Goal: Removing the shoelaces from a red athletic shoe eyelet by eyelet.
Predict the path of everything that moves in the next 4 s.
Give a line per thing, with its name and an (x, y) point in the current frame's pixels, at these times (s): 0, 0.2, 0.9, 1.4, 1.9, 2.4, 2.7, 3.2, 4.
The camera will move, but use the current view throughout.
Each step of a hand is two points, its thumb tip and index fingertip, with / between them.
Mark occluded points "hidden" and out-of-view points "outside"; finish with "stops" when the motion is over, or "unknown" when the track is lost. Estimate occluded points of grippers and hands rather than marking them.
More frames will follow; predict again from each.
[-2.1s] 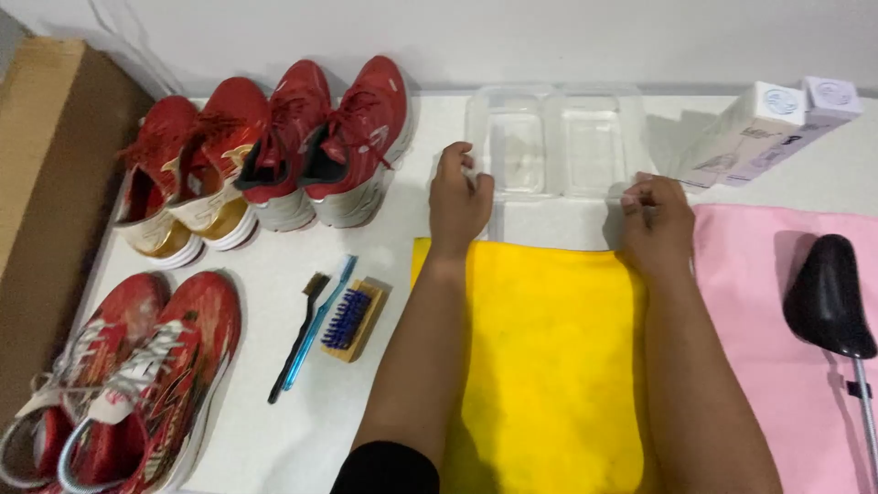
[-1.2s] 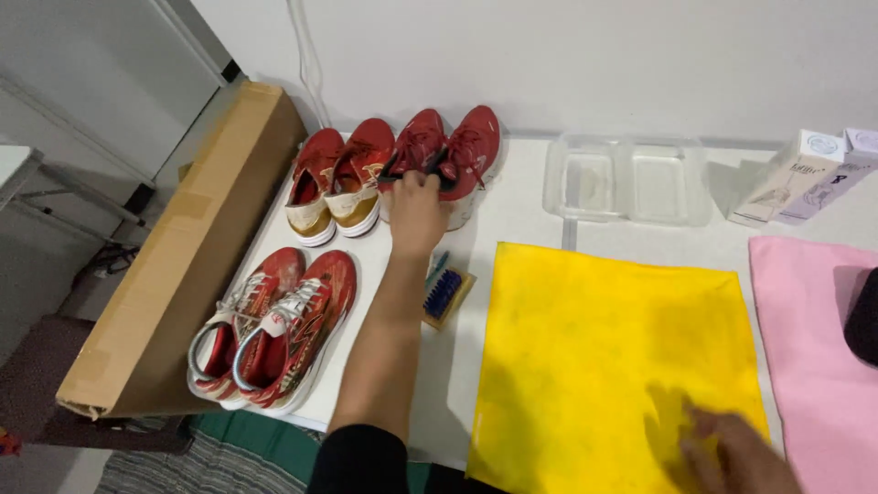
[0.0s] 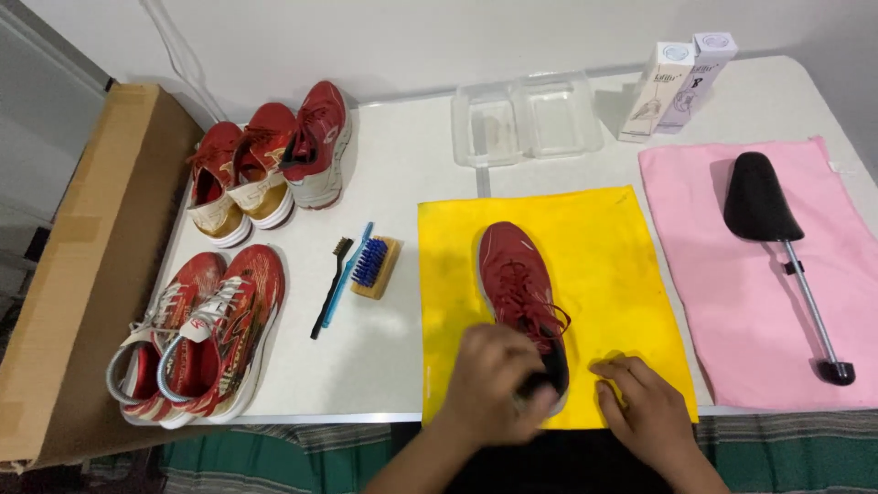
red shoelace: (527, 302) (528, 307) (532, 308) (542, 304) (529, 313) (534, 312) (505, 285) (494, 291) (546, 304)
left hand: (553, 386)/(539, 367) (525, 343)/(509, 283) (521, 325)/(524, 304) (523, 318)/(527, 297) (514, 307)/(523, 300) (526, 312)/(525, 275) (446, 282)/(441, 256) (457, 286)/(458, 256) (524, 344)/(514, 291)
right hand: (602, 384)/(593, 367) (595, 383)/(593, 363) (562, 338)/(564, 332) (709, 282)/(701, 289) (561, 337)/(564, 304) (587, 306)/(590, 295) (632, 292)/(631, 283) (521, 334)/(525, 298) (625, 294)/(695, 268)

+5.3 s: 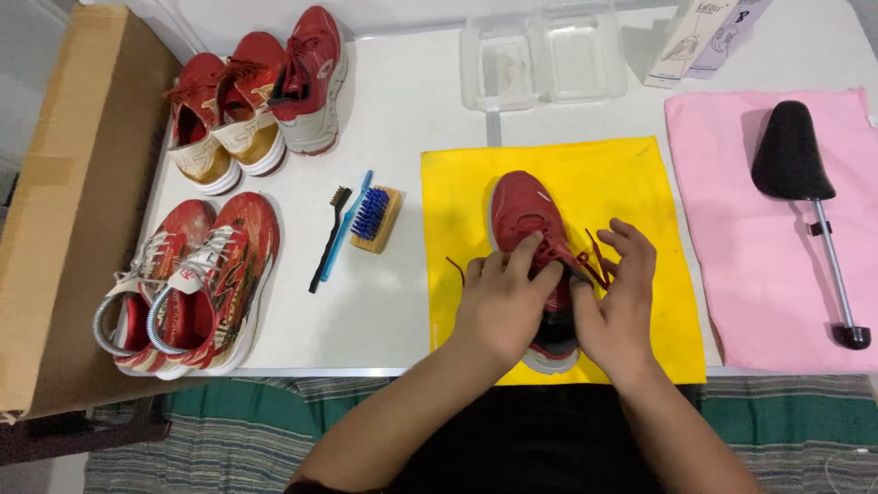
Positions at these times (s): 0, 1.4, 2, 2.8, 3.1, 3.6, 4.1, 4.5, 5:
red shoelace: (546, 251) (525, 253) (531, 234) (529, 253) (533, 251) (534, 234) (528, 237) (522, 259) (538, 248)
left hand: (541, 290)/(553, 269) (491, 248)/(494, 254) (562, 271)/(550, 266) (511, 269)/(507, 276) (516, 273)/(514, 271) (557, 261)/(556, 259) (548, 273)/(540, 285) (491, 221)/(489, 221) (529, 305)/(530, 237)
right hand: (581, 278)/(602, 234) (568, 275)/(586, 249) (569, 276)/(578, 251) (559, 273)/(564, 239) (567, 273)/(569, 235) (572, 278)/(588, 250) (557, 276)/(563, 265) (585, 269)/(588, 257) (551, 271)/(560, 272)

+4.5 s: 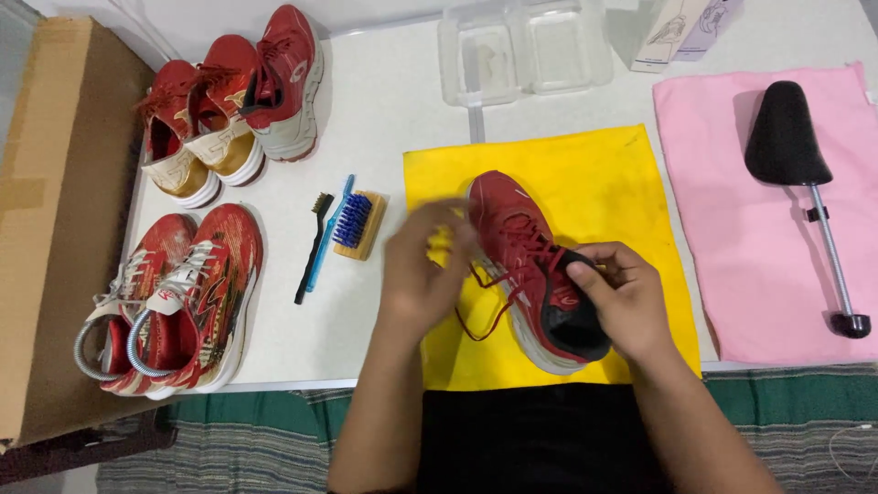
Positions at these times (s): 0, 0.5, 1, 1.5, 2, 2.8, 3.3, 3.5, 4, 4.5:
dark red athletic shoe with grey sole: (535, 272) (524, 272) (534, 263) (529, 271) (539, 269) (542, 267) (541, 266) (538, 253) (546, 258) (547, 260)
red shoelace: (508, 261) (525, 247) (540, 255) (545, 258) (557, 261) (544, 239) (540, 239) (535, 234) (557, 230) (555, 232)
left hand: (470, 227)/(468, 227) (515, 309)/(513, 240) (495, 291)/(497, 248) (493, 287)/(497, 248) (498, 283)/(505, 247) (521, 268)/(508, 251) (502, 252)/(500, 262) (486, 251)/(481, 258) (511, 264)/(537, 239) (536, 256)/(553, 240)
right hand: (573, 267)/(576, 255) (536, 273)/(546, 274) (546, 312)/(567, 318) (577, 361)/(560, 321) (661, 436)/(644, 451) (524, 275)/(536, 264) (523, 283)/(542, 299) (523, 358)/(517, 356) (765, 234)/(824, 196) (579, 281)/(602, 230)

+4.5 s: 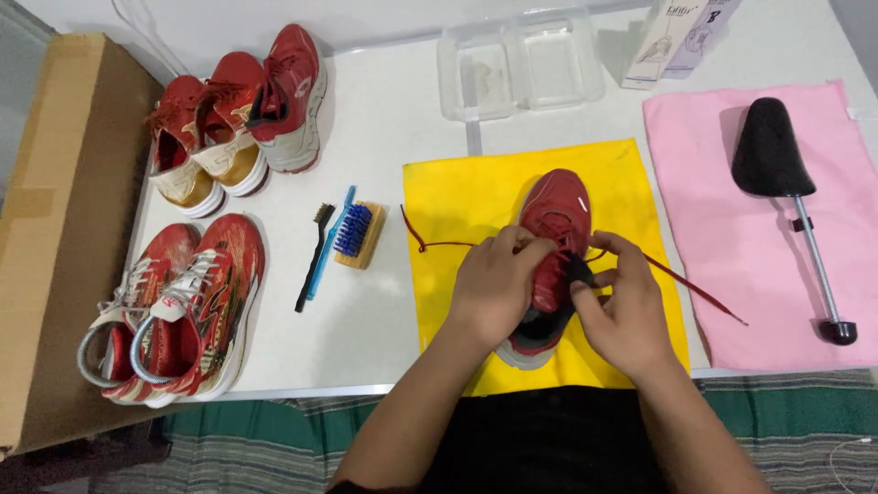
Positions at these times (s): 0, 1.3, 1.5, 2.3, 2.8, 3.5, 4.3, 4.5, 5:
dark red athletic shoe with grey sole: (546, 266) (540, 267) (536, 267) (536, 267) (537, 268) (536, 271) (534, 274) (525, 277) (523, 283)
red shoelace: (553, 239) (544, 241) (512, 242) (516, 246) (507, 235) (507, 236) (509, 236) (495, 242) (482, 248)
left hand: (535, 262)/(552, 247) (511, 250)/(518, 246) (420, 199)/(418, 192) (439, 205)/(448, 207) (554, 266)/(546, 259) (545, 272)/(535, 277) (535, 277)/(526, 284) (532, 285)/(519, 293) (542, 281)/(533, 287)
right hand: (578, 286)/(598, 236) (570, 289)/(578, 244) (564, 286)/(571, 242) (563, 282)/(575, 239) (560, 284)/(579, 251) (561, 281)/(566, 252) (565, 279)/(564, 259) (563, 277)/(554, 264) (561, 266)/(541, 261)

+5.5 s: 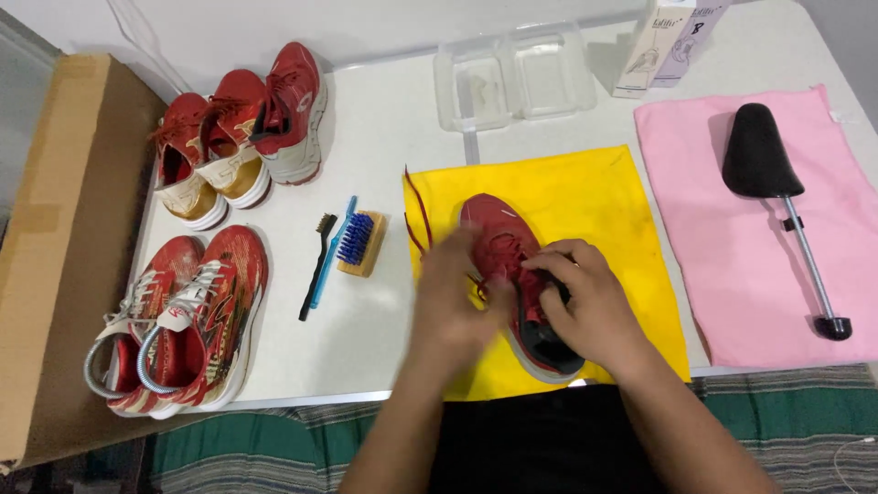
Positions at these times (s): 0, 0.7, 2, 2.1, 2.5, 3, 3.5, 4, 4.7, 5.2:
red shoelace: (494, 261) (497, 269) (530, 274) (534, 282) (535, 277) (543, 264) (520, 250) (542, 264) (535, 257) (517, 250)
left hand: (508, 280)/(473, 223) (487, 297)/(496, 254) (473, 278)/(485, 257) (474, 276)/(484, 260) (484, 273)/(496, 263) (497, 270)/(501, 264) (500, 259)/(505, 262) (480, 246)/(482, 249) (502, 277)/(511, 246) (496, 255)/(500, 252)
right hand: (550, 281)/(526, 259) (520, 282)/(526, 292) (558, 400)/(586, 406) (590, 483)/(622, 485) (571, 382)/(568, 380) (555, 304)/(561, 287) (510, 269)/(514, 275) (616, 261)/(609, 274) (660, 281)/(695, 247) (549, 298)/(558, 259)

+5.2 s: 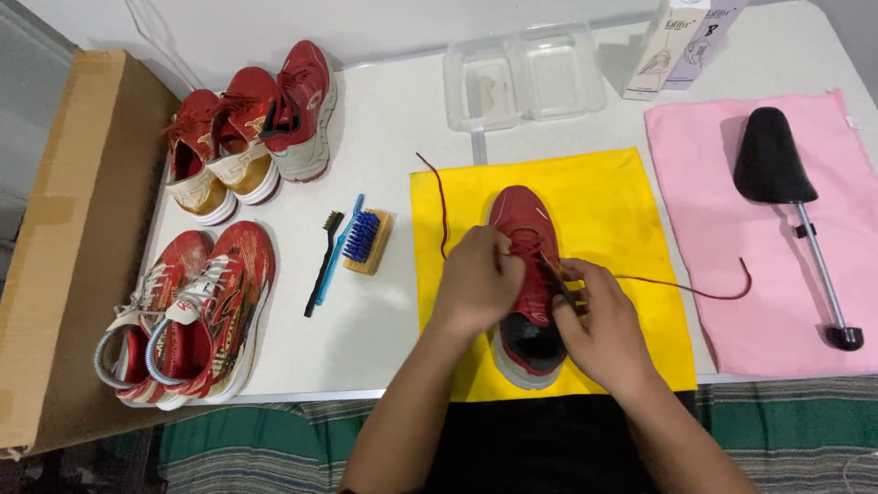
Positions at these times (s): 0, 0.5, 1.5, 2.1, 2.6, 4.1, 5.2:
red shoelace: (525, 251) (531, 255) (504, 247) (486, 253) (462, 254) (483, 254) (493, 256)
left hand: (504, 255)/(509, 252) (520, 277)/(521, 259) (525, 275)/(530, 262) (343, 196)/(352, 190) (529, 267)/(525, 260) (517, 273)/(517, 271) (523, 267)/(517, 267)
right hand: (557, 299)/(567, 261) (555, 302)/(561, 262) (553, 297)/(558, 265) (553, 295)/(558, 265) (555, 305)/(555, 246) (561, 284)/(537, 251) (549, 258)/(535, 252)

